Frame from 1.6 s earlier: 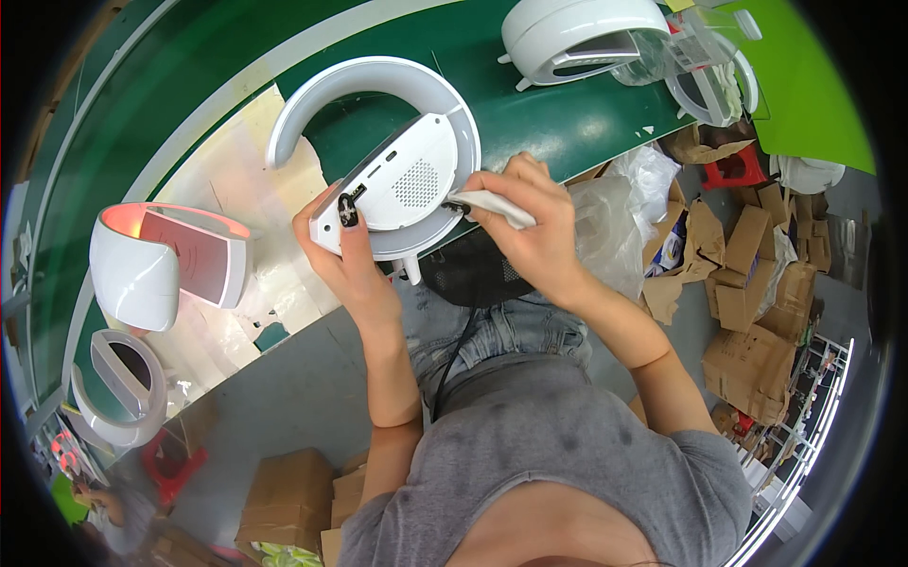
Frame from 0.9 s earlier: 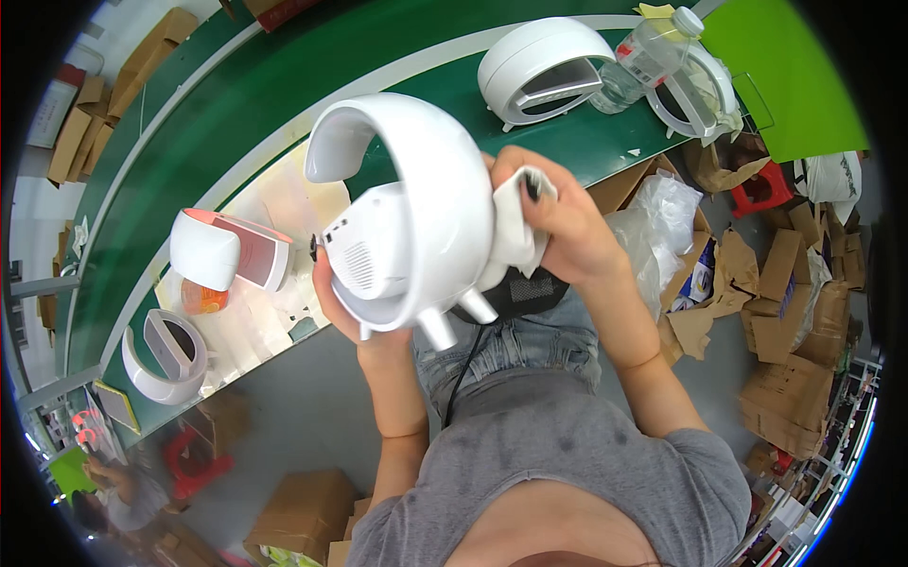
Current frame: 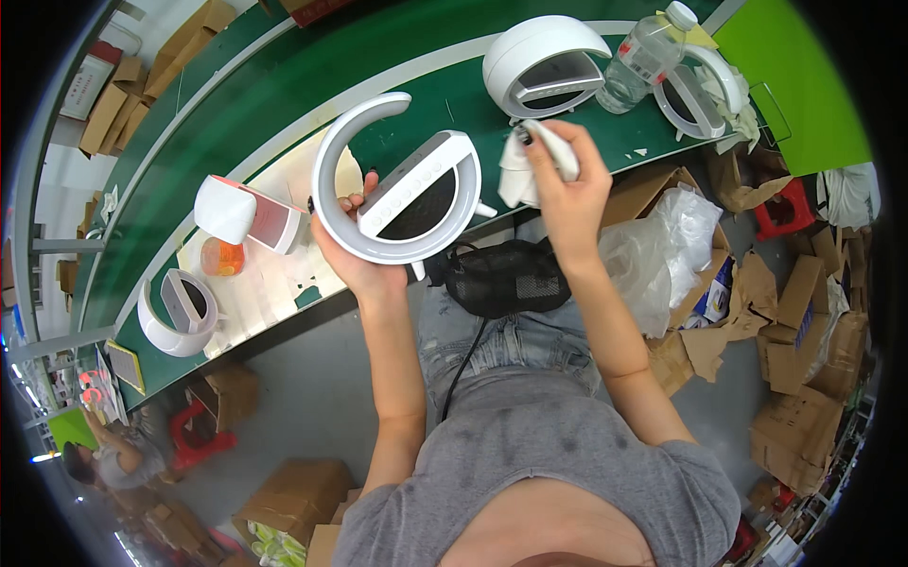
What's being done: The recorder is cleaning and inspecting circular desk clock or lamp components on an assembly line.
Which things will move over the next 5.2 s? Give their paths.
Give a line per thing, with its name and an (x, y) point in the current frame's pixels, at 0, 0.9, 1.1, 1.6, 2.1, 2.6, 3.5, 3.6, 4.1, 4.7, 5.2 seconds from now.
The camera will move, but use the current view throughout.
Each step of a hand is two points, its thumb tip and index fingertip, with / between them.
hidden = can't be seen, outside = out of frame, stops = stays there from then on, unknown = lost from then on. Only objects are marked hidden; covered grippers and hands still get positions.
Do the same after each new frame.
white G-shaped clock lamp: (399, 184) (409, 190) (408, 189) (402, 180) (375, 134) (405, 122) (417, 104) stops
white G-shaped clock lamp: (247, 215) (247, 215) (247, 215) (247, 215) (247, 215) (247, 215) (248, 240) (259, 240) (344, 233) (327, 250) (327, 256)
white cleaning cloth: (531, 164) (453, 190) (507, 220) (425, 180) (525, 226) (514, 221) (476, 131) (484, 130) (509, 147) (286, 214) (277, 242)
left hand: (313, 211)/(348, 209) (349, 216)/(376, 204) (340, 217)/(360, 194) (340, 210)/(357, 186) (416, 179)/(369, 158) (414, 199)/(374, 173) (296, 258)/(252, 268) (307, 267)/(256, 274) (365, 277)/(303, 276) (361, 284)/(316, 265) (360, 285)/(315, 266)
right hand: (531, 145)/(537, 129) (468, 216)/(443, 184) (527, 227)/(503, 200) (467, 241)/(436, 207) (542, 215)/(536, 208) (538, 217)/(534, 207) (437, 156)/(462, 110) (450, 153)/(471, 95) (477, 151)/(488, 93) (304, 228)/(269, 209) (307, 239)/(261, 230)

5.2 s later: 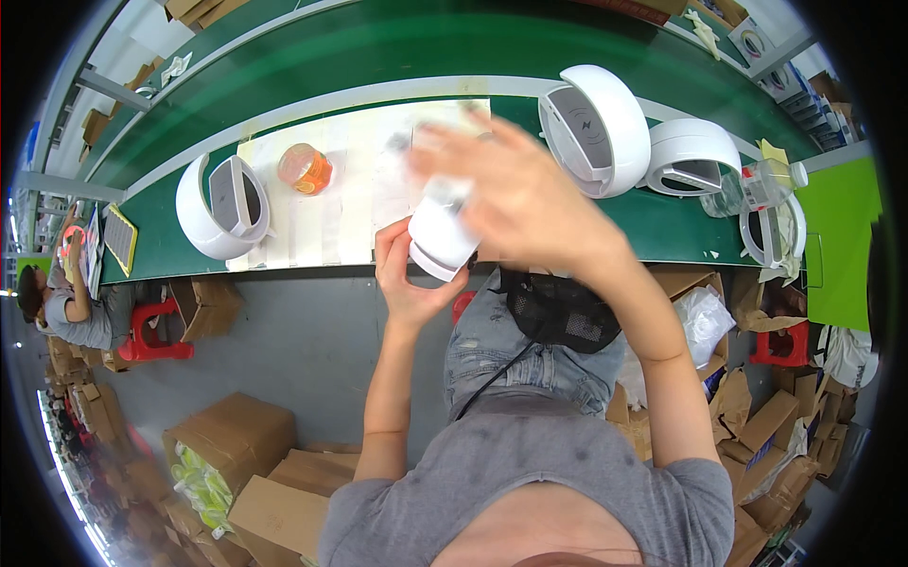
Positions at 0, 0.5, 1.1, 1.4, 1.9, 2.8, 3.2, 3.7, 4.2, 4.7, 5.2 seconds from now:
white G-shaped clock lamp: (447, 221) (468, 201) (456, 206) (450, 207) (415, 167) (398, 167) (397, 159) (407, 169) (448, 188) (440, 188) (427, 192)
white cleaning cloth: (440, 184) (510, 127) (500, 142) (489, 150) (498, 158) (439, 153) (433, 170) (471, 168) (491, 152) (508, 176) (516, 208)
left hand: (457, 263)/(418, 224) (459, 258)/(422, 222) (453, 263)/(420, 225) (456, 258)/(419, 218) (397, 209)/(386, 195) (397, 216)/(384, 201) (384, 216)/(385, 195) (362, 202)/(385, 182) (377, 208)/(414, 189) (366, 215)/(396, 193) (366, 207)/(387, 197)
right hand: (475, 199)/(427, 162) (515, 164)/(490, 151) (500, 178)/(471, 165) (488, 178)/(479, 155) (505, 153)/(501, 121) (447, 207)/(424, 180) (433, 211)/(409, 183) (493, 183)/(476, 158) (526, 185)/(500, 153) (537, 196)/(523, 184) (513, 204)/(516, 189)

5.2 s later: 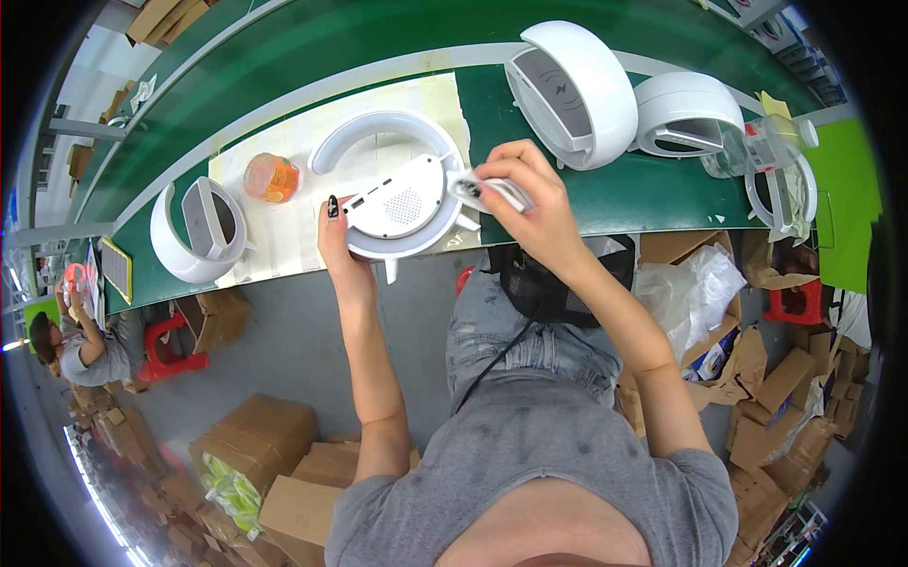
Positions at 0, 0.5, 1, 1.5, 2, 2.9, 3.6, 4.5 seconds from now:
white G-shaped clock lamp: (392, 187) (407, 168) (387, 195) (455, 303) (391, 227) (352, 227) (361, 225) (400, 198)
white cleaning cloth: (488, 193) (460, 157) (537, 123) (394, 243) (391, 251) (454, 192) (452, 230) (476, 217)
left hand: (332, 212)/(354, 197) (344, 227)/(390, 186) (355, 244)/(427, 216) (371, 277)/(418, 212) (287, 255)/(333, 174) (276, 196)/(326, 105) (296, 169)/(363, 79) (290, 227)/(358, 129)
right hand: (485, 189)/(485, 172) (474, 208)/(456, 190) (581, 128)/(570, 96) (455, 226)/(435, 222) (459, 317)/(424, 332) (507, 226)/(480, 211) (460, 303)/(455, 303) (508, 272)/(503, 239)

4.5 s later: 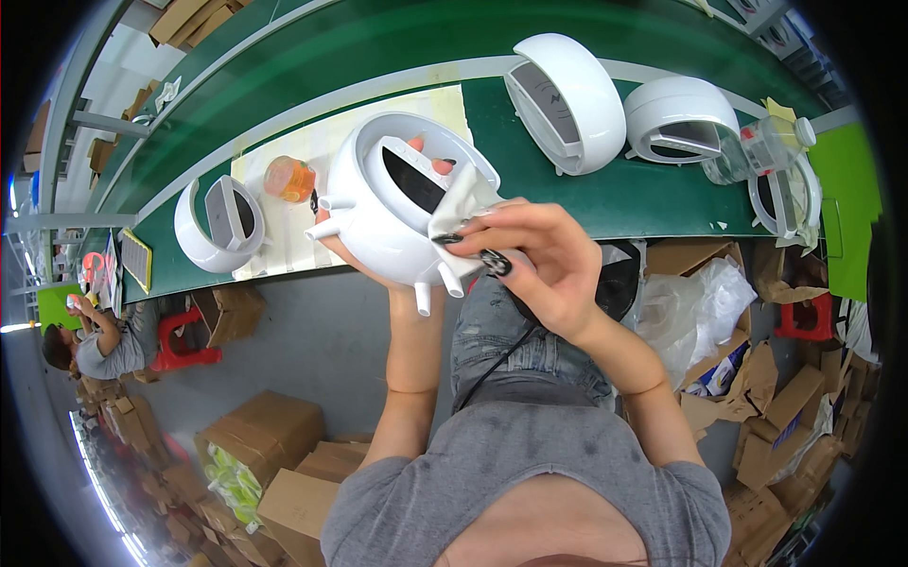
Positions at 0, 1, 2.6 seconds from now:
white G-shaped clock lamp: (406, 198) (397, 216) (373, 201)
white cleaning cloth: (465, 213) (498, 235) (499, 217)
left hand: (305, 221)/(368, 135) (309, 298)/(410, 208) (270, 232)/(336, 136)
right hand: (496, 264)/(487, 231) (491, 301)/(491, 275) (495, 230)/(498, 213)

